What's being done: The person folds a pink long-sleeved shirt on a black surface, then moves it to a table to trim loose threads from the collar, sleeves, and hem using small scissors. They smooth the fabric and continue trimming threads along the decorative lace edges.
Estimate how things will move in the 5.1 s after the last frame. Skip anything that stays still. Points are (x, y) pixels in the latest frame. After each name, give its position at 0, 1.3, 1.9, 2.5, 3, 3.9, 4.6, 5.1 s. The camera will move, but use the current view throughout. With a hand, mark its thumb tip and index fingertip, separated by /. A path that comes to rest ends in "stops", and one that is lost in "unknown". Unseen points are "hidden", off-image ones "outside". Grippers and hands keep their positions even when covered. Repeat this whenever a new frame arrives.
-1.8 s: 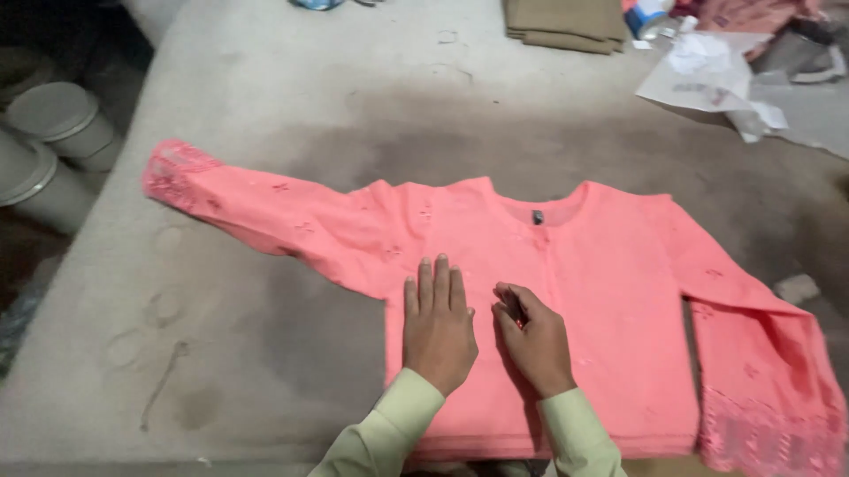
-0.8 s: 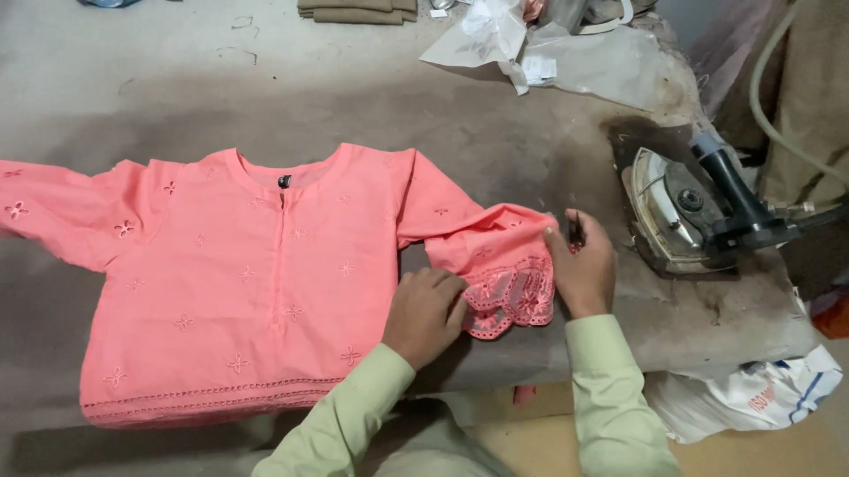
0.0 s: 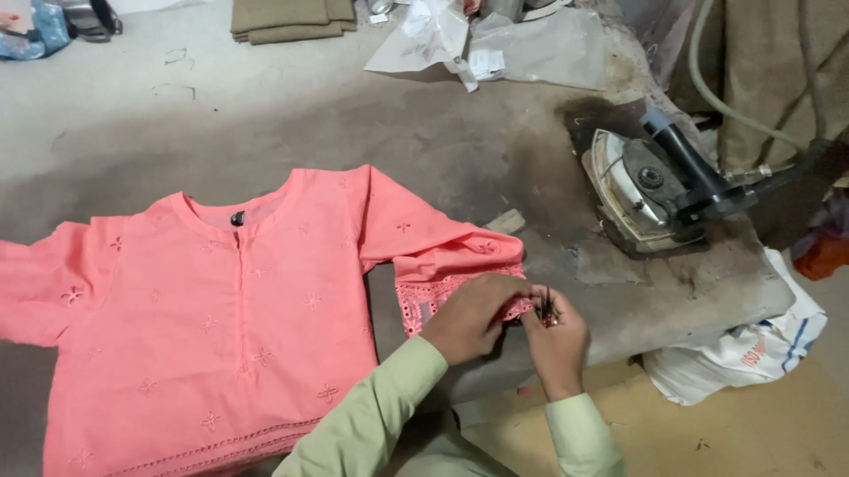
small thread scissors: (547, 309) (530, 329) (524, 324) (536, 327) (533, 330) (543, 335) (546, 330) (556, 316)
left hand: (501, 329)/(530, 287) (521, 304)/(522, 311) (518, 305)/(521, 311) (519, 303)/(519, 311) (518, 307)/(519, 312) (517, 310)/(519, 307) (516, 305)/(516, 308) (520, 295)/(524, 295)
right hand: (524, 306)/(530, 288) (513, 327)/(526, 350) (516, 323)/(520, 341) (517, 323)/(532, 352) (517, 326)/(519, 343) (523, 322)/(525, 331) (517, 316)/(522, 317) (523, 300)/(529, 294)

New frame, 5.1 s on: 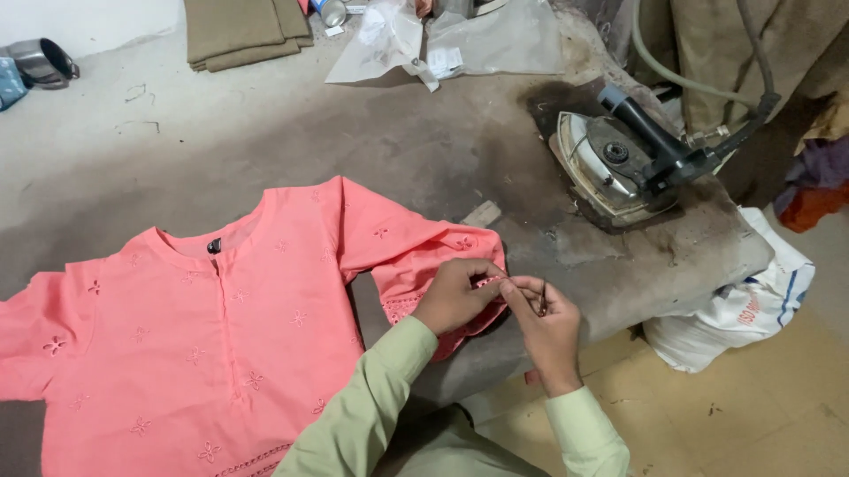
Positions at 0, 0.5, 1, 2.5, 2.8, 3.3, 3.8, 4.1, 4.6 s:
pink long-sleeved shirt: (233, 382) (231, 380) (239, 369) (238, 376) (231, 386) (242, 383) (234, 337) (224, 280) (171, 284)
small thread scissors: (543, 301) (551, 307) (535, 311) (526, 256) (465, 253) (378, 249) (344, 175) (324, 106) (292, 222)
left hand: (505, 284)/(509, 285) (514, 289)/(516, 293) (513, 294)/(518, 298) (498, 246)/(506, 237) (439, 268)/(447, 252) (104, 384)/(75, 387) (13, 349)/(13, 360) outside (10, 356)/outside
right hand: (509, 289)/(514, 282) (526, 293)/(525, 285) (526, 308)/(519, 322) (510, 250)/(508, 245) (572, 158)/(585, 122) (348, 253)/(371, 273) (331, 182)/(347, 184) (316, 113)/(330, 119) (277, 236)/(288, 233)

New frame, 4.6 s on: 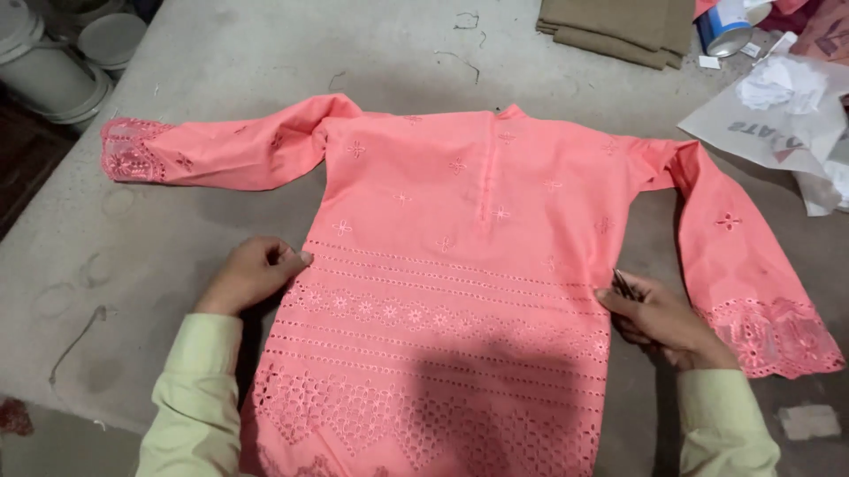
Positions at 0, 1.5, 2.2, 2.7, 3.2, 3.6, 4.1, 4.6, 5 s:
pink long-sleeved shirt: (471, 272) (478, 298) (490, 328) (495, 334) (499, 345) (497, 347) (492, 338) stops
small thread scissors: (625, 288) (704, 368) (753, 445) (753, 476) (728, 463) (755, 464) (731, 433) outside outside
left hand: (309, 248)/(282, 265) (299, 275)/(293, 287) (291, 350)/(283, 335) (269, 343)/(271, 345) (279, 371)/(288, 369) (272, 379)/(259, 380) (273, 360)/(281, 355) (245, 385)/(254, 383) (260, 378)/(249, 375)
right hand: (596, 289)/(608, 292) (653, 363)/(676, 377) (692, 451)/(707, 456) (703, 467)/outside (689, 447)/outside (698, 450)/(728, 473) (693, 424)/(714, 449) outside outside

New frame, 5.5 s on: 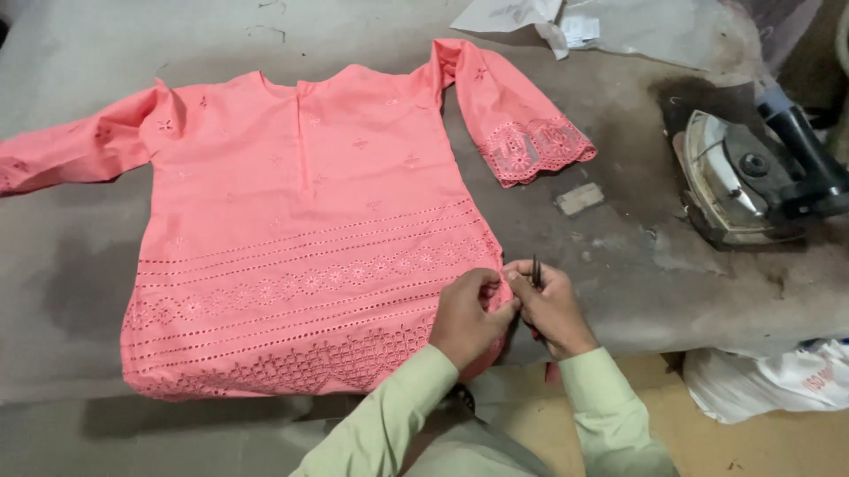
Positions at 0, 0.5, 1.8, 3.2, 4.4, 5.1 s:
pink long-sleeved shirt: (310, 219) (312, 222) (326, 245) (327, 244) (330, 243) (337, 240)
small thread scissors: (536, 274) (525, 279) (514, 270) (546, 288) (491, 304) (425, 299)
white fabric strip: hidden hidden (489, 259) (485, 253) (481, 288) (260, 366)
left hand: (513, 304)/(498, 281) (469, 279)/(471, 275) (475, 245)/(481, 247) (486, 258)/(492, 264) (481, 295)/(488, 301) (323, 314)/(318, 339)
right hand: (508, 277)/(501, 271) (491, 295)/(484, 283) (485, 266)/(484, 255) (571, 240)/(514, 273) (497, 301)/(490, 311) (407, 298)/(413, 293)

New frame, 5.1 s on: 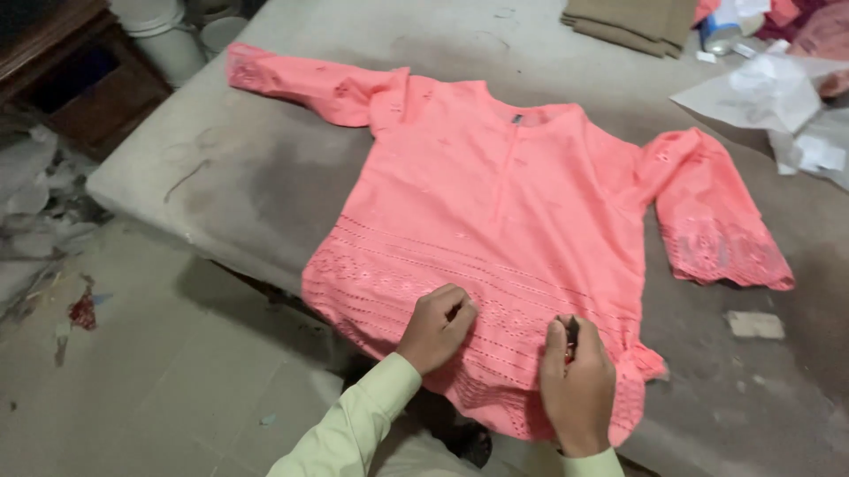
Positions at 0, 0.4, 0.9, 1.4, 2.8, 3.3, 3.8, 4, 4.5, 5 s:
pink long-sleeved shirt: (491, 245) (491, 245) (487, 242) (492, 251) (468, 252) (481, 260) (473, 262) (475, 262) (465, 258) (462, 258)
small thread scissors: (572, 337) (338, 295) (316, 269) (330, 268) hidden (377, 261) (347, 287) (369, 291) (341, 266) (285, 308)
white fabric strip: (391, 317) (284, 299) hidden hidden hidden hidden hidden hidden hidden hidden
white fabric strip: hidden hidden hidden hidden (100, 240) (100, 240) (145, 236) (172, 237) (47, 182) (97, 213)
left hand: (473, 303)/(459, 321) (280, 307)/(266, 316) (278, 275)/(290, 267) (330, 297)/(335, 293) (318, 266)/(321, 274) (329, 244)/(354, 250) (344, 254)/(347, 261) (330, 249)/(341, 247) (310, 286)/(329, 264) (301, 251)/(287, 268)
right hand: (557, 328)/(559, 326) (315, 290)/(329, 297) (297, 269)/(304, 271) (309, 254)/(314, 260) (298, 284)/(292, 280) (344, 256)/(357, 254) (319, 272)/(323, 274) (342, 273)/(343, 283) (317, 244)/(316, 256) (315, 275)/(275, 288)

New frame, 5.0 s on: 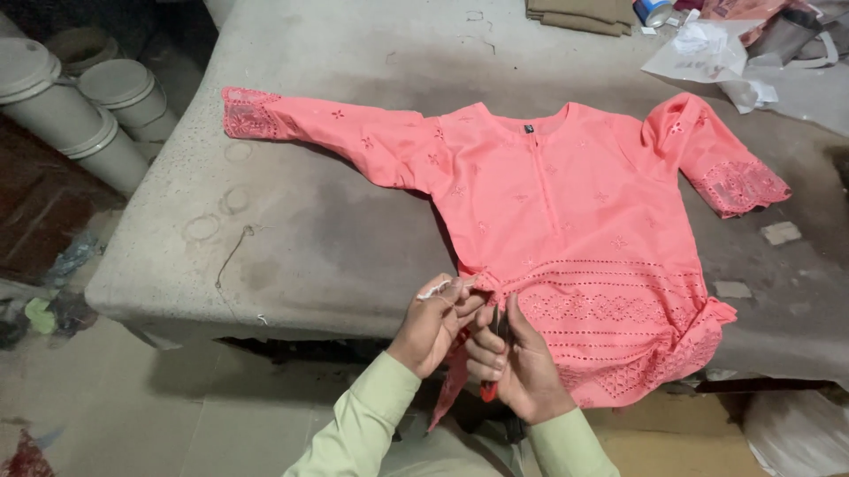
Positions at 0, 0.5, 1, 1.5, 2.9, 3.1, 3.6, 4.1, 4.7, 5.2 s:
pink long-sleeved shirt: (557, 245) (556, 245) (556, 247) (556, 249) (554, 264) (552, 264) (544, 262) (541, 254) (564, 266) (567, 264)
small thread scissors: (497, 338) (478, 298) (472, 291) (513, 301) (447, 364) (451, 341) (462, 279) (598, 313) (744, 348) (752, 364)
white fabric strip: (435, 289) (427, 294) (429, 294) (400, 284) hidden (392, 426) hidden hidden hidden hidden
left hand: (460, 280)/(453, 301) (461, 295)/(458, 312) (465, 299)/(462, 320) (432, 296)/(433, 303) (423, 338)/(408, 348) (401, 358)/(406, 345) (390, 373)/(395, 372) (388, 344)/(396, 345) (402, 321)/(398, 318) (538, 324)/(556, 309)
right hand: (510, 296)/(479, 322) (476, 302)/(470, 310) (469, 298)/(463, 298) (474, 297)/(509, 286) (444, 372)/(455, 364) (425, 365)/(442, 382) (436, 279)/(451, 308) (451, 302)/(451, 293) (721, 329)/(733, 354) (726, 347)/(719, 348)

